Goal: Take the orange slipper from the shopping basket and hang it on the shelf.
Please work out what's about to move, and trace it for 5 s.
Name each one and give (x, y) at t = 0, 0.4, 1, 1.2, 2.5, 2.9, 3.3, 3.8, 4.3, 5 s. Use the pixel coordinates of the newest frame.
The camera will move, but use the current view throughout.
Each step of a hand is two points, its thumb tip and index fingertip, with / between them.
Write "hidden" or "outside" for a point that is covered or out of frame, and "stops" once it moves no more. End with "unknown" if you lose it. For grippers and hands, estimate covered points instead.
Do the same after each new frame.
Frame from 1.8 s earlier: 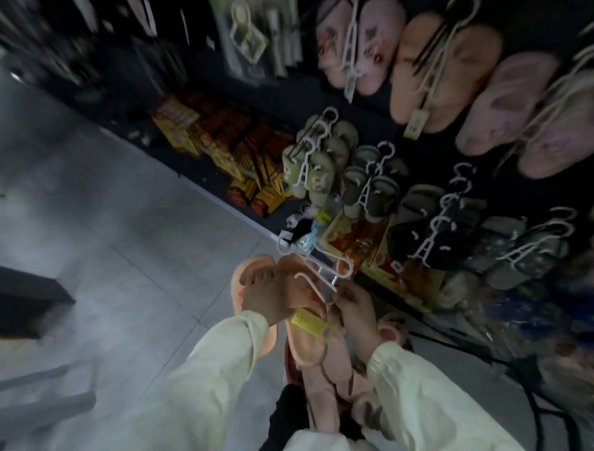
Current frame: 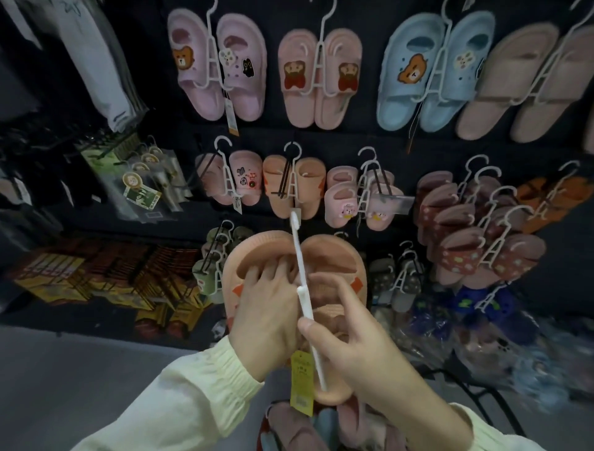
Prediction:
pair of orange slippers: hidden (273, 344) (271, 393) (263, 417) (281, 388) (285, 382) (306, 362) (293, 372) (258, 349) (281, 269)
white plastic slipper hanger: (304, 296) (278, 349) (306, 392) (299, 410) (295, 368) (295, 363) (303, 378) (282, 361) (256, 325) (284, 258)
right hand: (298, 318)/(298, 284) (223, 360)/(262, 328) (291, 384)/(287, 404) (290, 401)/(282, 431) (280, 381)/(280, 396) (284, 366)/(285, 395) (350, 351)/(334, 352) (321, 365)/(316, 345) (260, 386)/(271, 331) (282, 293)/(292, 253)

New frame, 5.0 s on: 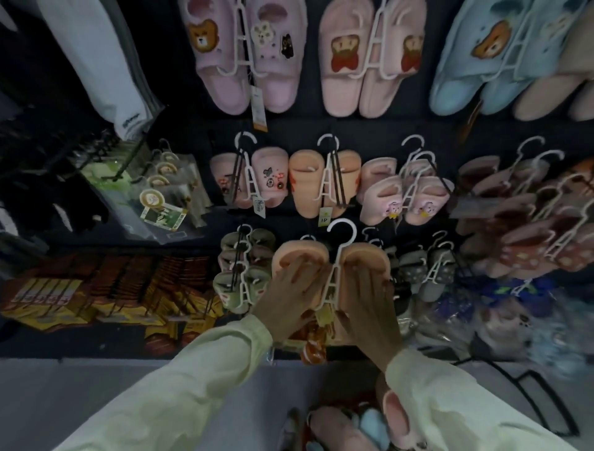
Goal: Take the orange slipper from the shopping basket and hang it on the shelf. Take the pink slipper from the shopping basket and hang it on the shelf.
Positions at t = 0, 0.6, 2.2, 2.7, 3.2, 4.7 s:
pair of orange slippers: (332, 284) (332, 252) hidden (323, 199) stops
white plastic slipper hanger: (334, 272) (335, 238) hidden (326, 184) stops
pair of pink ribbed smiley slippers: (336, 431) (336, 431) (336, 431) (336, 431) (336, 431) outside
left hand: (309, 314)/(323, 266) (310, 275)/(325, 231) unknown
right hand: (347, 316)/(354, 269) (340, 275)/(348, 235) unknown

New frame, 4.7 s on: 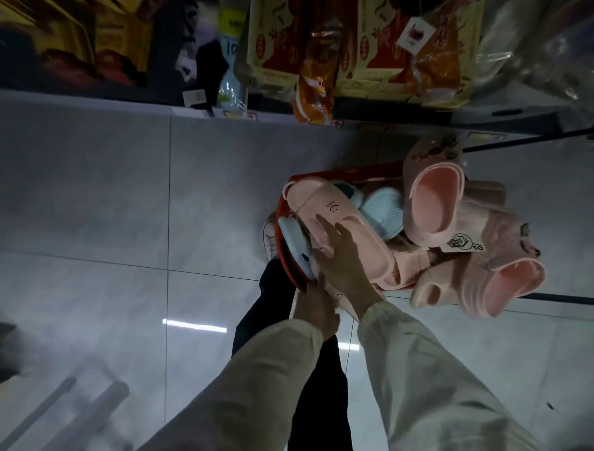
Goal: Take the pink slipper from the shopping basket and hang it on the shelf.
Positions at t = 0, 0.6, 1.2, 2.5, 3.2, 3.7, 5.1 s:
pair of pink ribbed smiley slippers: (338, 246) (351, 255) (336, 264) (260, 266) (267, 268) (243, 317) hidden
white plastic slipper hanger: (290, 191) (290, 191) (290, 191) (287, 198) (330, 190) hidden hidden
left hand: (335, 308)/(330, 298) (352, 307)/(340, 284) (335, 294)/(304, 252) (267, 274)/(263, 231) (283, 266)/(270, 213) (284, 292)/(248, 183) unknown
right hand: (318, 251)/(319, 218) (341, 247)/(333, 223) (345, 264)/(344, 242) (310, 237)/(307, 236) (344, 228)/(346, 216) (380, 258)/(367, 201) unknown

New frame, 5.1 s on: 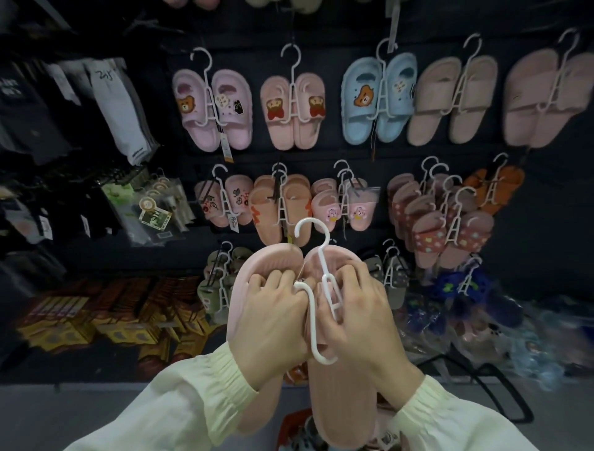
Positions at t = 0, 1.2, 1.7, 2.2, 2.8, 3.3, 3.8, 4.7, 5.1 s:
pair of pink ribbed smiley slippers: (304, 339) (341, 328) (331, 346) (411, 381) outside outside outside outside outside
white plastic slipper hanger: (324, 288) (363, 308) (355, 324) (438, 325) outside outside outside outside outside
left hand: (326, 336)/(310, 299) (323, 320)/(336, 253) (323, 339)/(336, 273) (407, 420)/(430, 326) outside outside outside outside outside
right hand: (320, 295)/(331, 292) (366, 307)/(368, 316) (357, 322)/(360, 335) (439, 325)/(436, 327) outside outside outside outside outside

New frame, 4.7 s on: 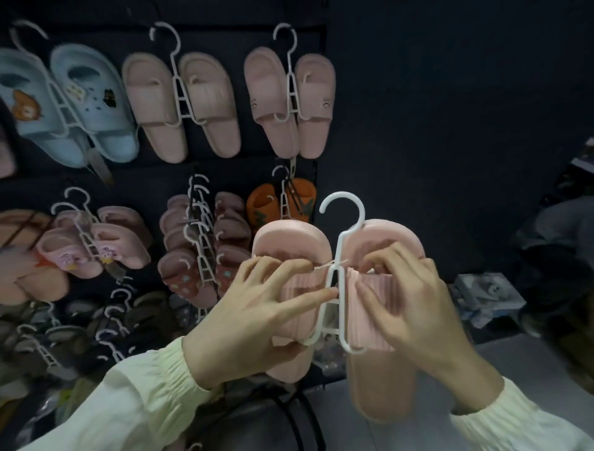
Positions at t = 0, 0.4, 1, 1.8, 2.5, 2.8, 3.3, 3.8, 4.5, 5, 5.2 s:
pair of pink ribbed smiley slippers: (339, 312) (316, 267) (303, 189) (298, 187) (301, 194) (304, 195) (306, 195) (307, 200) (307, 201) stops
white plastic slipper hanger: (336, 279) (313, 243) (302, 168) (292, 166) (294, 176) (297, 175) (299, 175) (300, 179) (299, 178) (298, 182) (297, 183)
left hand: (301, 346)/(330, 286) (290, 309)/(308, 251) (287, 223)/(297, 174) (286, 218)/(289, 172) (291, 228)/(293, 181) (293, 229)/(296, 181) (298, 230)/(299, 181) (300, 232)/(300, 185) (298, 233)/(299, 185) stops
right hand: (357, 283)/(360, 275) (332, 255)/(333, 241) (320, 221)/(323, 159) (304, 104)/(304, 77) (278, 107)/(263, 85) (281, 116)/(264, 84) (276, 110)/(258, 78) (306, 123)/(297, 84) (316, 106)/(308, 70) (317, 122)/(302, 78) (299, 121)/(293, 78)

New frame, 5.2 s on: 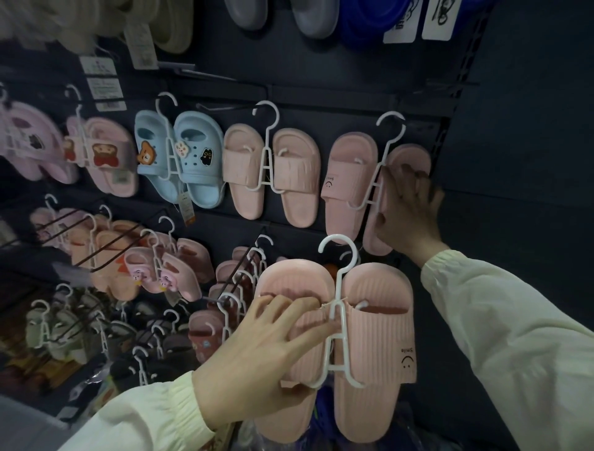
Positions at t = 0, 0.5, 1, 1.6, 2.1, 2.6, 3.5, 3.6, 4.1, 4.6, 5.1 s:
pair of pink ribbed smiley slippers: (336, 348) (323, 346) (331, 347) (345, 336) (381, 289) (396, 254) (393, 217) (390, 212) (382, 200) (380, 203) (377, 202)
white plastic slipper hanger: (337, 312) (324, 310) (332, 311) (350, 299) (387, 252) (398, 218) (397, 187) (394, 185) (387, 175) stops
pair of pink smiley slippers with hanger: (376, 192) (383, 191) (382, 191) (380, 144) stops
left hand: (309, 393)/(334, 322) (296, 393)/(321, 321) (308, 390)/(330, 321) (320, 376)/(346, 306) (348, 322)/(375, 256) (355, 289)/(382, 225) (368, 243)/(387, 192) (360, 239)/(383, 190) (356, 226)/(377, 181) (357, 224)/(376, 180) (346, 222)/(371, 176)
right hand: (381, 216)/(387, 168) (360, 210)/(360, 169) (365, 214)/(362, 180) (461, 225)/(447, 218) (398, 330)/(409, 247) (405, 306)/(423, 220) (400, 248)/(416, 189) (398, 241)/(411, 188) (394, 233)/(400, 179) (417, 230)/(408, 177) (405, 233)/(405, 175)

